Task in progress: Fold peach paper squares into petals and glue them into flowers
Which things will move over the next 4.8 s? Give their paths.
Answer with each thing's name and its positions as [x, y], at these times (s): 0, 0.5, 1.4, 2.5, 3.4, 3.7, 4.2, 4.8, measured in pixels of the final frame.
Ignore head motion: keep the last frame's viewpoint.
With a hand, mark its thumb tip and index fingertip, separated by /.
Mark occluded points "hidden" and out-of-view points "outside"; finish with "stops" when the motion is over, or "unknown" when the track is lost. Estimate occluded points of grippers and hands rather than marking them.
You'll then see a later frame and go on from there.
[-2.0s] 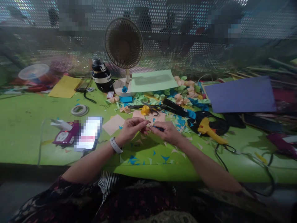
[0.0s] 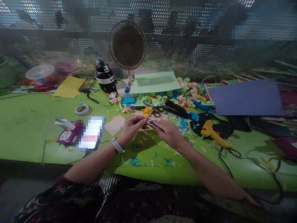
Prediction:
peach paper flower: [149, 122] [149, 122] [150, 122] [150, 123] [148, 115] [149, 116] [148, 117] [148, 119]

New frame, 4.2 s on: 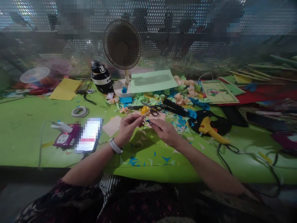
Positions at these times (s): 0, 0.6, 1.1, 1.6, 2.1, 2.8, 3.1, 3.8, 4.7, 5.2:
peach paper flower: [145, 116] [145, 119] [145, 120] [146, 121] [146, 121] [138, 117] [135, 118] [150, 123] [151, 122] [152, 122]
blue pen: [152, 123] [153, 124] [153, 125] [154, 125] [152, 123] [152, 125] [157, 129] [152, 140] stops
left hand: [144, 118]/[143, 119] [145, 120]/[144, 120] [145, 120]/[143, 120] [146, 121]/[143, 121] [146, 121]/[145, 121] [137, 113]/[135, 116] [135, 110]/[133, 112] [149, 127]/[150, 125] [145, 119]/[143, 120] [148, 123]/[146, 122]
right hand: [151, 125]/[145, 122] [150, 126]/[146, 123] [149, 126]/[147, 122] [149, 127]/[146, 121] [151, 125]/[146, 122] [151, 125]/[147, 123] [152, 131]/[151, 130] [153, 126]/[149, 122] [164, 124]/[162, 124] [162, 125]/[162, 128]

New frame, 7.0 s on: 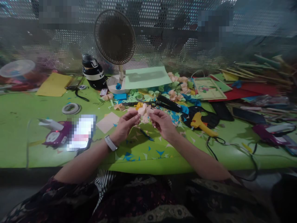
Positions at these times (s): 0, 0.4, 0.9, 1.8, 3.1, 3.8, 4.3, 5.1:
peach paper flower: [145, 113] [144, 116] [143, 116] [147, 116] [143, 115] [139, 112] stops
yellow hot glue gun: [201, 124] [201, 124] [201, 124] [201, 124] [219, 115] [162, 110] [159, 114] [159, 115]
right hand: [148, 115]/[152, 117] [148, 117]/[149, 118] [148, 116]/[149, 118] [150, 114]/[153, 118] [208, 120]/[207, 118] [157, 118]/[158, 119] [152, 121]/[153, 120] [152, 122]/[154, 121]

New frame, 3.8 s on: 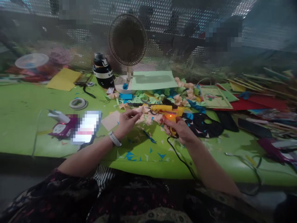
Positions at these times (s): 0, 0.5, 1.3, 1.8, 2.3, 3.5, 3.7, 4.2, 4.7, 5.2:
yellow hot glue gun: [169, 113] [165, 116] [165, 117] [165, 117] [165, 118] [164, 119] [164, 119] [205, 120] [198, 127] [199, 129]
left hand: [144, 113]/[141, 116] [144, 114]/[141, 116] [143, 114]/[141, 116] [144, 114]/[141, 117] [144, 114]/[141, 117] [144, 114]/[141, 116] [142, 113]/[140, 116] [143, 113]/[140, 116] [142, 113]/[139, 115] [139, 109]/[136, 112]
right hand: [163, 120]/[162, 121] [157, 123]/[158, 122] [157, 124]/[158, 123] [157, 124]/[158, 123] [157, 124]/[157, 122] [157, 125]/[155, 120] [157, 125]/[155, 120] [198, 125]/[202, 121] [198, 130]/[200, 125] [160, 120]/[160, 122]

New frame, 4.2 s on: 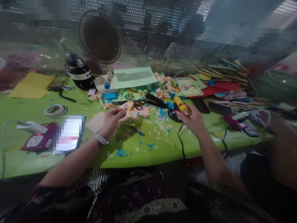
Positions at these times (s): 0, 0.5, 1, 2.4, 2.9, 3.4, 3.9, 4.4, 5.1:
yellow hot glue gun: [182, 107] [178, 115] stops
left hand: [127, 110]/[125, 113] [126, 109]/[124, 112] [122, 106]/[120, 109] [130, 115]/[128, 116] [129, 114]/[127, 115] [131, 114]/[128, 116] [132, 114]/[129, 117] [130, 113]/[128, 116] [128, 111]/[127, 112]
right hand: [177, 112]/[180, 109] [179, 118]/[180, 113] [144, 114]/[145, 116] [134, 118]/[134, 118] [135, 120]/[132, 118] [134, 119]/[133, 120] [133, 120]/[133, 119] [135, 118]/[132, 118] [135, 116]/[133, 114]

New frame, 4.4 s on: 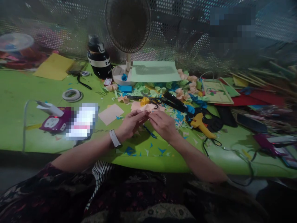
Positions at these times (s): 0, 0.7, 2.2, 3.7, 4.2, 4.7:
left hand: [147, 112]/[143, 114] [144, 109]/[143, 109] [148, 115]/[144, 117] [150, 118]/[148, 118] [150, 118]/[148, 119] [151, 115]/[146, 117]
right hand: [150, 117]/[147, 117] [150, 116]/[148, 113] [153, 117]/[151, 116] [154, 117]/[157, 115] [154, 116]/[158, 114] [154, 118]/[155, 112]

